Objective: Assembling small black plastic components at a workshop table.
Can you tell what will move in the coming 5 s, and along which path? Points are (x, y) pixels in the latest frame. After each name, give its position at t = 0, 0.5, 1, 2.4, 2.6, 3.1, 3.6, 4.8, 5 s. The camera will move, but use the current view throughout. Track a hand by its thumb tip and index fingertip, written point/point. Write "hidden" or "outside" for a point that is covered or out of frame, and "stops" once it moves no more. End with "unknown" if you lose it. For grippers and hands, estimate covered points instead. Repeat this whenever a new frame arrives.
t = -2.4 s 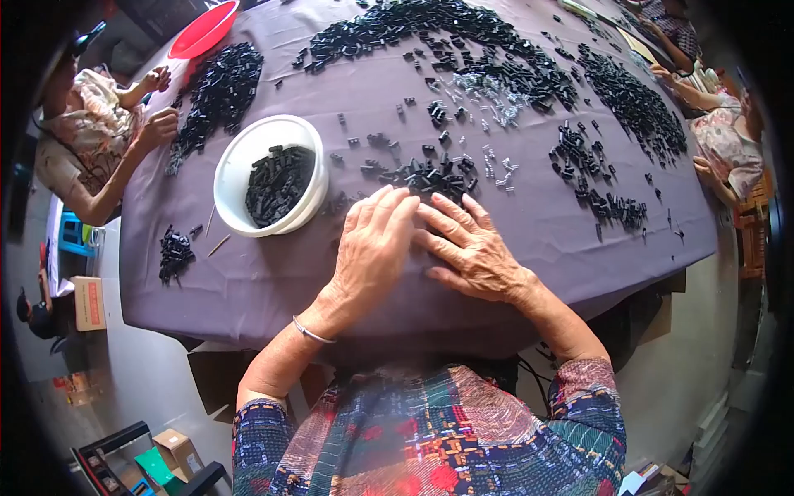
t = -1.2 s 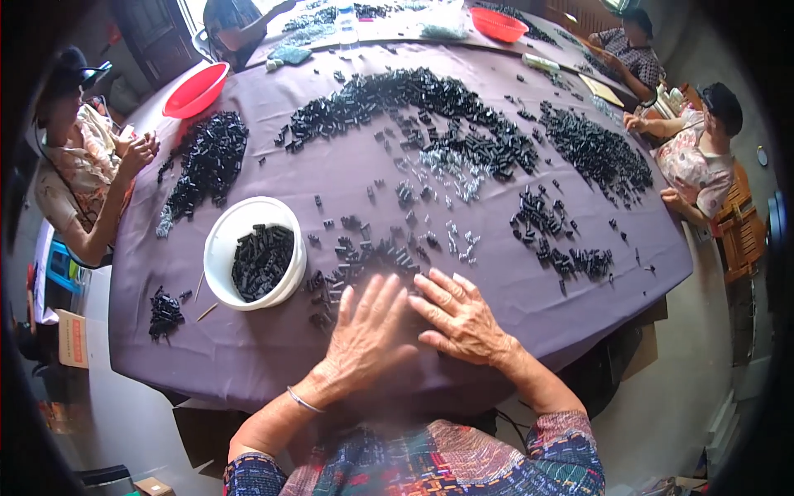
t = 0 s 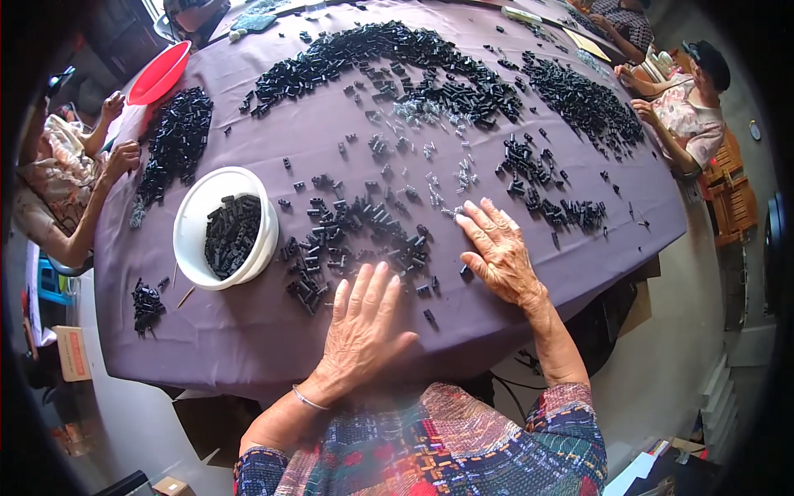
left hand: (408, 340)/(392, 282) (405, 334)/(383, 279) (398, 337)/(388, 288) (391, 337)/(384, 298) (391, 336)/(383, 297) (387, 335)/(380, 299) (408, 323)/(413, 303) (422, 316)/(427, 296) (422, 315)/(426, 296)
right hand: (459, 258)/(460, 219) (434, 227)/(436, 192) (503, 244)/(506, 229) (498, 230)/(503, 226) (504, 233)/(508, 228) (494, 238)/(502, 223) (493, 234)/(500, 216) (476, 233)/(479, 226) (478, 229)/(479, 221)

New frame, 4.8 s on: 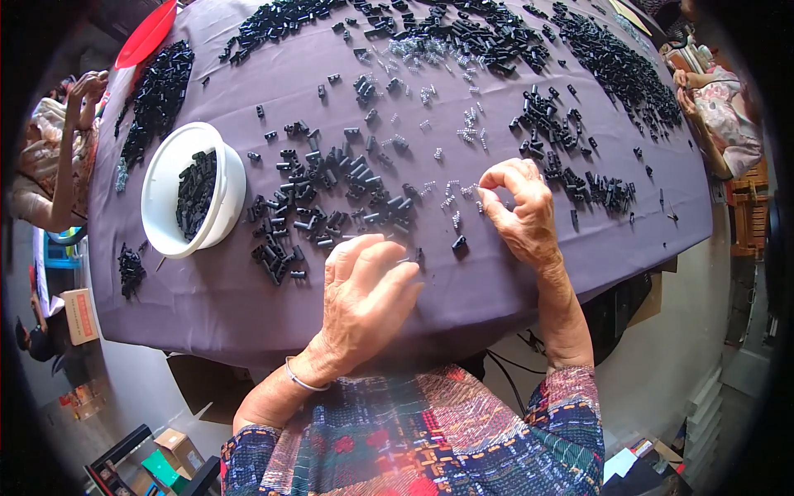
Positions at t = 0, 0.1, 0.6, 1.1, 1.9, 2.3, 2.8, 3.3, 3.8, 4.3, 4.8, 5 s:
bunch of small metal springs: (452, 195) (452, 195) (452, 195) (454, 200) (476, 206) (449, 200) stops
small metal spring: hidden hidden hidden (460, 200) (481, 200) (475, 202) (482, 225) (477, 229) (476, 228) (481, 224) (433, 283) (396, 307)
black plastic cord-lock barrel: hidden hidden hidden hidden hidden hidden hidden hidden (378, 267) (364, 295) (373, 304) (382, 309)
left hand: (406, 290)/(410, 269) (405, 290)/(408, 270) (404, 291)/(408, 271) (434, 233)/(447, 203) (460, 217)/(457, 204) (361, 238)/(362, 224) (362, 322)/(359, 317) (364, 284)/(360, 280) (373, 275)/(370, 266) (359, 298)/(357, 280) (363, 312)/(362, 292) (373, 317)/(367, 295)
right hand: (481, 197)/(484, 189) (483, 192)/(485, 183) (470, 194)/(473, 187) (468, 208)/(474, 199) (485, 200)/(489, 194) (485, 205)/(488, 203) (486, 231)/(490, 230) (483, 235)/(485, 231) (484, 235)/(485, 231) (487, 229)/(488, 226) (446, 282)/(443, 280) (410, 311)/(406, 305)

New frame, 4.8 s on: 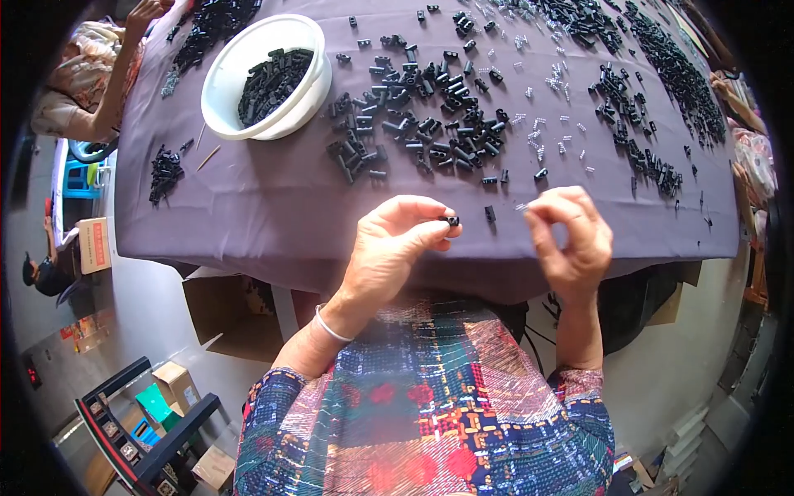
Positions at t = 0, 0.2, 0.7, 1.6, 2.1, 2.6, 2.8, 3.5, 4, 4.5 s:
small metal spring: (521, 207) (481, 226) hidden hidden hidden hidden hidden hidden hidden hidden
black plastic cord-lock barrel: (453, 221) (463, 227) (463, 228) (415, 216) (415, 216) (424, 218) (440, 223) (457, 244) (453, 241) (451, 241)
black plastic cord-lock plunger: hidden hidden hidden hidden (457, 174) (468, 203) (465, 219) (466, 243) (462, 240) (458, 241)
left hand: (442, 227)/(443, 206) (453, 233)/(449, 210) (452, 237)/(447, 212) (406, 224)/(413, 216) (404, 224)/(410, 213) (413, 223)/(415, 212) (429, 229)/(431, 219) (448, 248)/(448, 240) (447, 248)/(445, 237) (446, 249)/(445, 234)
right hand: (531, 210)/(535, 203) (492, 234)/(494, 222) (480, 241)/(483, 216) (449, 195)/(452, 185) (457, 186)/(457, 172) (467, 214)/(469, 196) (470, 229)/(472, 212) (479, 256)/(477, 240) (474, 253)/(469, 238) (472, 251)/(468, 240)

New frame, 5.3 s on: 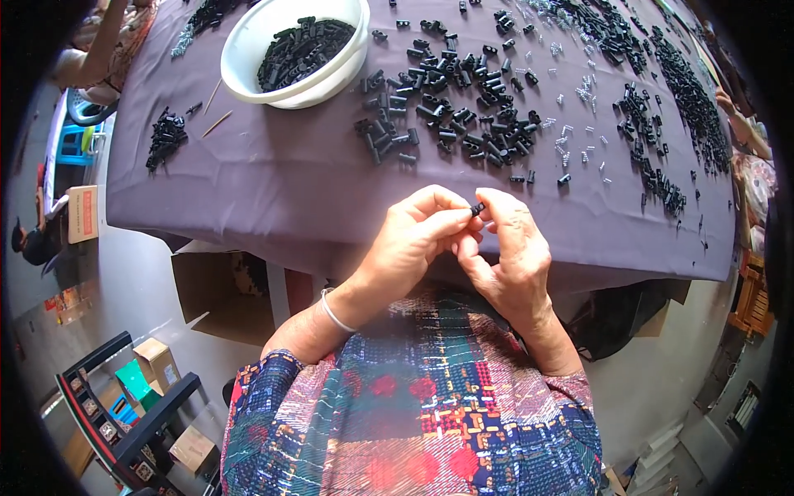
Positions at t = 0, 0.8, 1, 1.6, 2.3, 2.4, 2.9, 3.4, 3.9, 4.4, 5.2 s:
black plastic cord-lock barrel: (475, 211) (482, 211) (482, 213) (480, 224) (377, 117) (360, 102) (283, 44) hidden hidden hidden hidden
black plastic cord-lock barrel: (563, 181) (563, 181) (563, 181) (563, 181) (563, 181) (563, 181) (561, 176) (533, 194) (501, 229) (484, 218) (484, 213)
small metal spring: hidden hidden hidden hidden hidden hidden hidden hidden hidden (556, 162) (495, 217)
left hand: (461, 212)/(468, 211) (473, 214)/(478, 214) (476, 218)/(477, 222) (467, 210)/(474, 221) (457, 238)/(460, 234) (436, 221)/(439, 211) (286, 52)/(277, 42) (463, 179)/(463, 168) (482, 227)/(483, 222) (472, 224)/(476, 209) (472, 220)/(477, 203)
right hand: (467, 238)/(484, 192) (468, 234)/(489, 196) (469, 240)/(487, 206) (473, 231)/(493, 208) (476, 256)/(489, 223) (524, 228)/(531, 206) (560, 185)/(566, 172) (530, 204)/(540, 195) (514, 226)/(526, 214) (553, 172)/(561, 171) (509, 224)/(512, 221)

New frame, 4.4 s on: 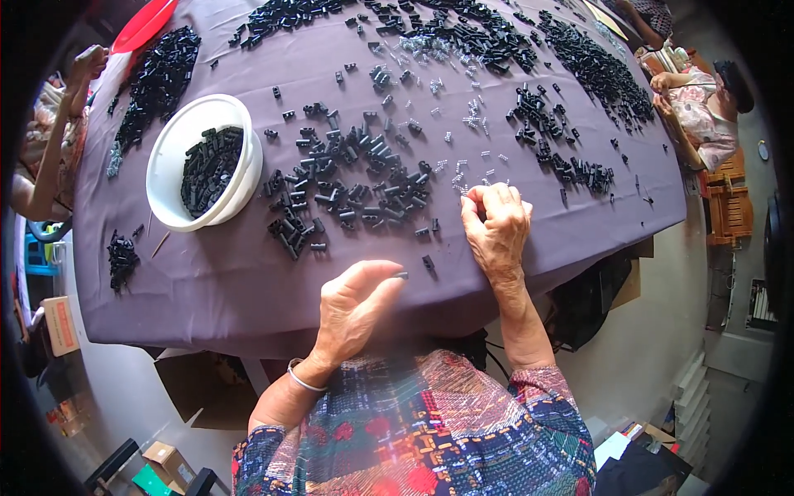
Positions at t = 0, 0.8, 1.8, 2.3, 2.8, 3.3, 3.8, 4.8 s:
black plastic cord-lock barrel: (401, 275) (397, 274) (416, 306) (396, 273) (397, 273) (402, 288) (405, 297) (402, 282)
small metal spring: (464, 193) (409, 273) hidden hidden hidden hidden hidden hidden
black plastic cord-lock plunger: (435, 226) (435, 226) (435, 226) (436, 217) (437, 238) (416, 284) (413, 295) (407, 278)
left hand: (395, 282)/(396, 266) (392, 280)/(393, 262) (406, 307)/(417, 298) (389, 279)/(395, 269) (389, 279)/(397, 269) (397, 291)/(402, 279) (403, 299)/(406, 288) (392, 283)/(402, 276)
right hand: (464, 203)/(471, 200) (425, 274)/(423, 272) (425, 310)/(420, 295) (439, 229)/(445, 224) (440, 248)/(446, 235) (434, 286)/(430, 276) (429, 294)/(423, 288) (409, 296)/(409, 265)

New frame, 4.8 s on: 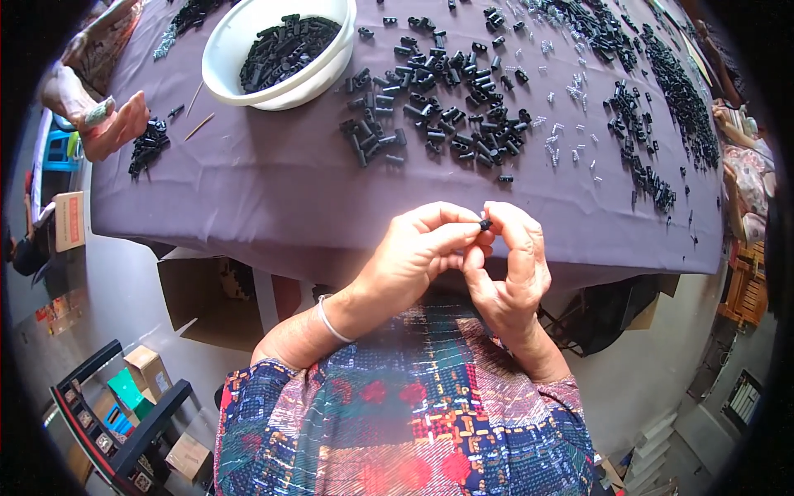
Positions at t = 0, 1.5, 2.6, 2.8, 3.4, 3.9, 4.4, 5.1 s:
left hand: (465, 223)/(476, 219) (464, 212)/(475, 216) (465, 223)/(475, 230) (466, 222)/(472, 228) (329, 115)/(325, 109) (421, 206)/(426, 189) (441, 215)/(446, 198) (417, 205)/(424, 181)
right hand: (475, 243)/(493, 209) (476, 243)/(501, 214) (465, 239)/(485, 225) (461, 234)/(486, 228) (522, 229)/(532, 200) (525, 203)/(531, 188) (488, 175)/(486, 160) (525, 171)/(529, 158)

